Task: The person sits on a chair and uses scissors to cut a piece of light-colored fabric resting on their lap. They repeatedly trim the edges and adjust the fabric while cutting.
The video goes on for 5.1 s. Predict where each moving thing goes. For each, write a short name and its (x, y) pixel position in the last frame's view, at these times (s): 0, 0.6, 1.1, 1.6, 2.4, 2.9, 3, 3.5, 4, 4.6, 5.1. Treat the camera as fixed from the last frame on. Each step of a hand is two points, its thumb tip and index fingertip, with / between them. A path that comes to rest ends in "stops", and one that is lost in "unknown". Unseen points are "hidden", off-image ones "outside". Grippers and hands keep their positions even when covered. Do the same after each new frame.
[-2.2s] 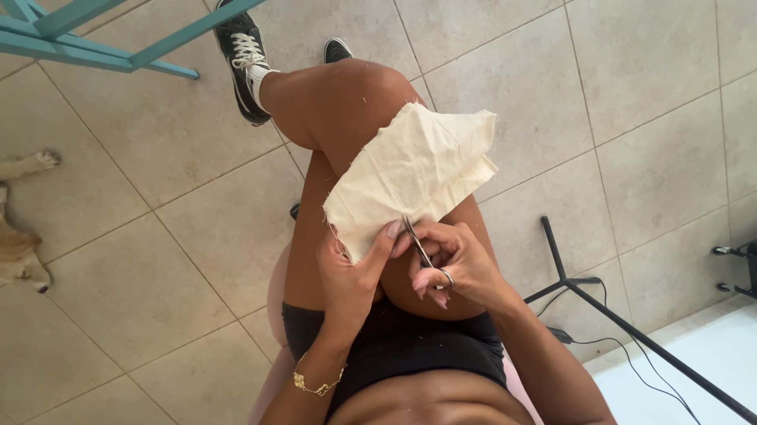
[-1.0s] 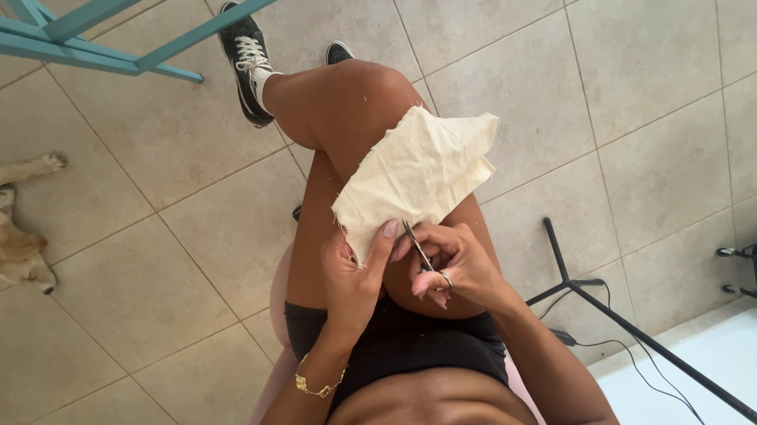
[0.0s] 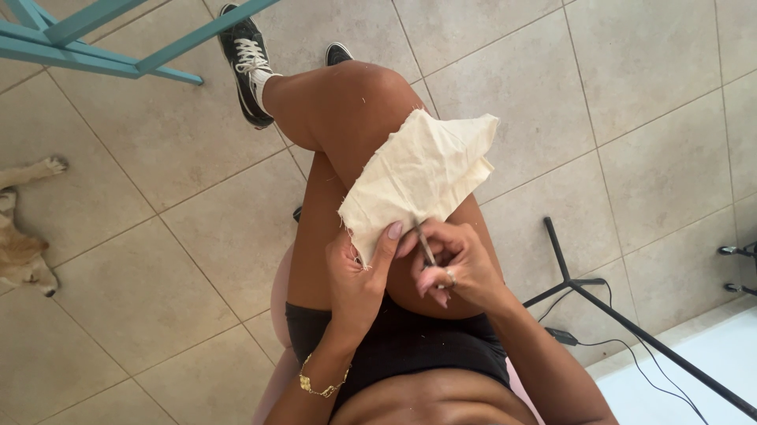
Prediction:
cream fabric piece: (414, 181) (417, 180) (418, 181) (418, 182) (426, 182) (426, 181) (427, 180) (431, 177) stops
metal scissors: (428, 253) (430, 252) (425, 257) (430, 256) (433, 251) (428, 256) (428, 253) (480, 207) (474, 233) (458, 239) (466, 225)
left hand: (401, 218)/(396, 240) (400, 220)/(402, 238) (402, 216)/(399, 245) (400, 211)/(402, 236) (406, 218)/(406, 243) (402, 220)/(409, 249) (401, 223)/(409, 247) (405, 223)/(414, 236) (413, 222)/(406, 246) (416, 225)/(409, 252) (416, 211)/(416, 219)
right hand: (413, 285)/(405, 251) (416, 284)/(408, 251) (410, 292)/(402, 260) (415, 293)/(405, 258) (419, 281)/(410, 252) (414, 291)/(407, 260) (415, 287)/(407, 257) (425, 217)/(427, 199) (439, 219)/(438, 210) (429, 220)/(421, 231) (435, 208)/(434, 211)

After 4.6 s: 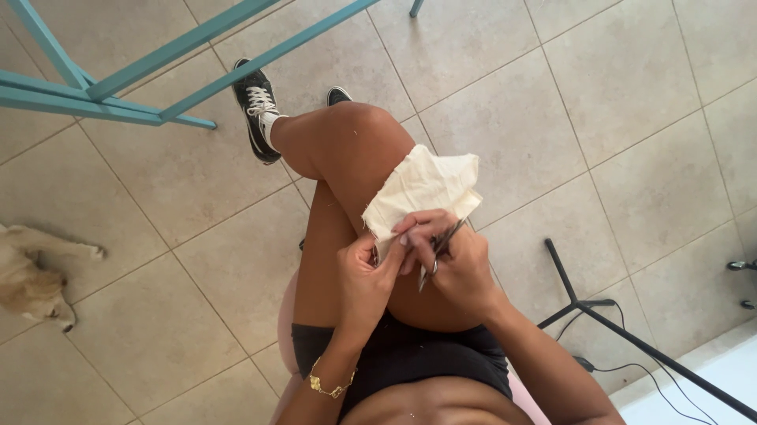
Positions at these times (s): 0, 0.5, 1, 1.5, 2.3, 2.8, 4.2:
metal scissors: (442, 246) (450, 234) (459, 234) (425, 265) (427, 260) (478, 329) (417, 258)
left hand: (406, 237)/(401, 263) (405, 224)/(406, 232) (396, 223)/(406, 231) (398, 238)/(405, 239) (397, 239)/(405, 237) (404, 233)/(407, 226) (385, 231)/(382, 233)
right hand: (415, 230)/(409, 240) (421, 220)/(421, 223) (420, 258)/(418, 259) (415, 302)/(396, 294) (420, 291)/(399, 292) (456, 350)/(419, 295) (399, 292)/(400, 263)

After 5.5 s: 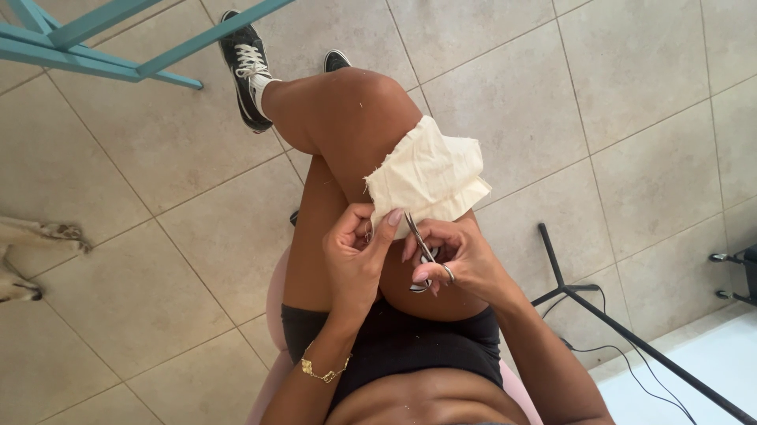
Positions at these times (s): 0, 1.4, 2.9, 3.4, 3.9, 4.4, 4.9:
cream fabric piece: (426, 176) (422, 171) (425, 165) (416, 160) (417, 161) (410, 160) (409, 155)
metal scissors: (422, 249) (420, 246) (425, 233) (420, 235) (420, 235) (418, 235) (434, 198)
left hand: (396, 216)/(391, 223) (377, 202)/(385, 204) (397, 210)/(403, 204) (381, 205)/(389, 201) (385, 205)/(393, 199) (372, 199)/(380, 195) (373, 200)/(384, 197)
right hand: (407, 282)/(405, 257) (390, 273)/(397, 255) (409, 256)/(408, 240) (402, 261)/(403, 246) (402, 257)/(402, 247) (401, 258)/(401, 245) (390, 193)/(396, 182)

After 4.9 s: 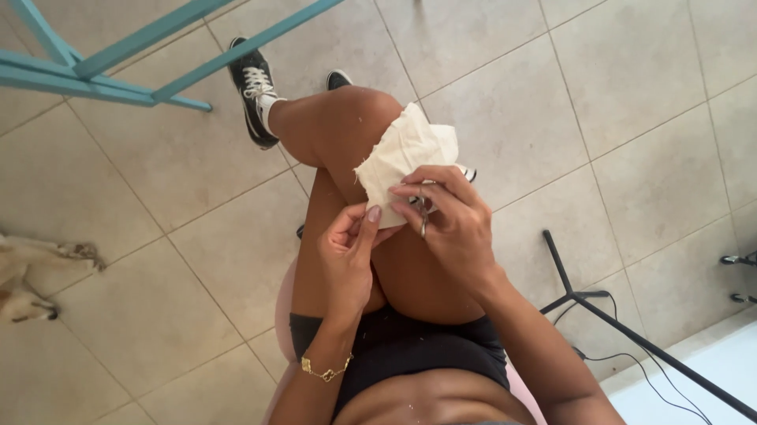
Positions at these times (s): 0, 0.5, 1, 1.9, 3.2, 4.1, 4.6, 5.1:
cream fabric piece: (408, 163) (410, 166) (408, 177) (405, 243) (411, 197) (435, 176) (438, 191) (444, 202)
metal scissors: (433, 202) (443, 208) (531, 162) (531, 262) (497, 238) (448, 240) (423, 261) (424, 275)
left hand: (376, 206)/(386, 204) (369, 210)/(380, 209) (350, 217)/(356, 218) (392, 236)/(378, 250) (390, 245)/(351, 202) (403, 188)/(417, 178) (409, 231)/(410, 230) (421, 237)/(423, 237)
right hand: (391, 199)/(396, 188) (390, 214)/(397, 198) (511, 155)/(519, 139) (460, 257)/(477, 247) (443, 231)/(445, 216) (410, 253)/(418, 230) (403, 273)/(407, 274) (406, 286)/(409, 288)

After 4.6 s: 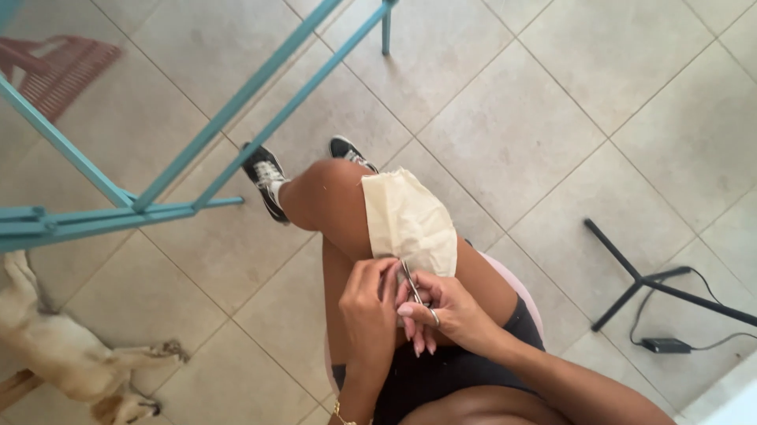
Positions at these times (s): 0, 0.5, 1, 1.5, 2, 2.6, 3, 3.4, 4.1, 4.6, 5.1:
cream fabric piece: (409, 227) (414, 235) (415, 237) (415, 238) (425, 247) (415, 258) (426, 260) (411, 268) (382, 234) (389, 239) (397, 242)
metal scissors: (415, 292) (420, 303) (424, 304) (426, 302) (453, 288) (451, 292) (449, 217) (427, 224) (437, 263) (406, 299) (413, 300)
left hand: (393, 268)/(395, 267) (401, 272)/(405, 271) (406, 276)/(409, 274) (409, 280)/(411, 279) (416, 277)/(410, 267) (372, 300)/(377, 286) (394, 253)/(377, 228) (390, 267)/(347, 220) (397, 278)/(378, 273) (377, 272)/(378, 268) (384, 278)/(389, 281)
right hand: (397, 307)/(405, 307) (403, 318)/(410, 319) (405, 319)/(416, 322) (402, 317)/(423, 321) (431, 289)/(428, 267) (434, 293)/(423, 268) (420, 218)/(426, 197) (397, 228)/(394, 197) (406, 291)/(432, 268) (387, 320)/(404, 324) (398, 316)/(410, 320)

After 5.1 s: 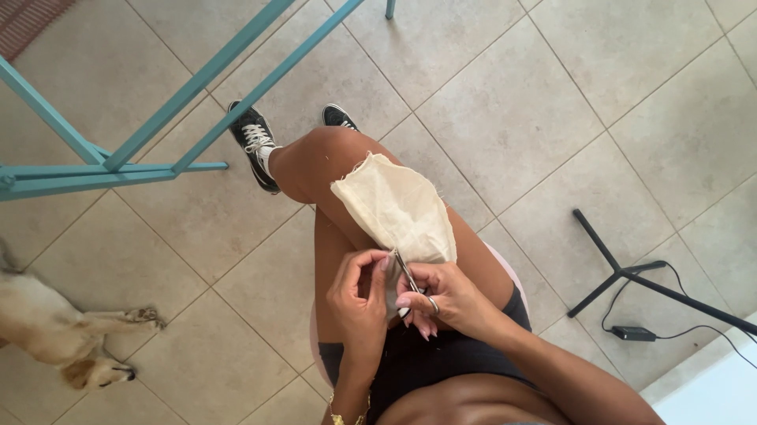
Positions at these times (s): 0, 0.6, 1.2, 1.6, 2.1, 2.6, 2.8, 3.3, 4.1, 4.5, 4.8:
metal scissors: (412, 282) (417, 282) (419, 283) (430, 240) (441, 259) (417, 219) (430, 230) (404, 271) stops
left hand: (384, 258)/(389, 261) (382, 261)/(388, 262) (375, 261)/(381, 259) (383, 241)/(384, 242) (378, 233)/(380, 225) (376, 239)/(376, 214) (374, 231)/(376, 207) (378, 244)/(380, 236) (384, 257)/(383, 255) (381, 262)/(382, 262) (382, 263)/(385, 260)
right hand: (395, 298)/(406, 302) (394, 302)/(419, 305) (395, 306)/(426, 308) (406, 244)/(402, 228) (408, 271)/(416, 259) (393, 217)/(386, 209) (389, 242)/(394, 228) (383, 288)/(398, 299) (377, 287)/(398, 303) (383, 287)/(394, 297) (382, 293)/(395, 300)

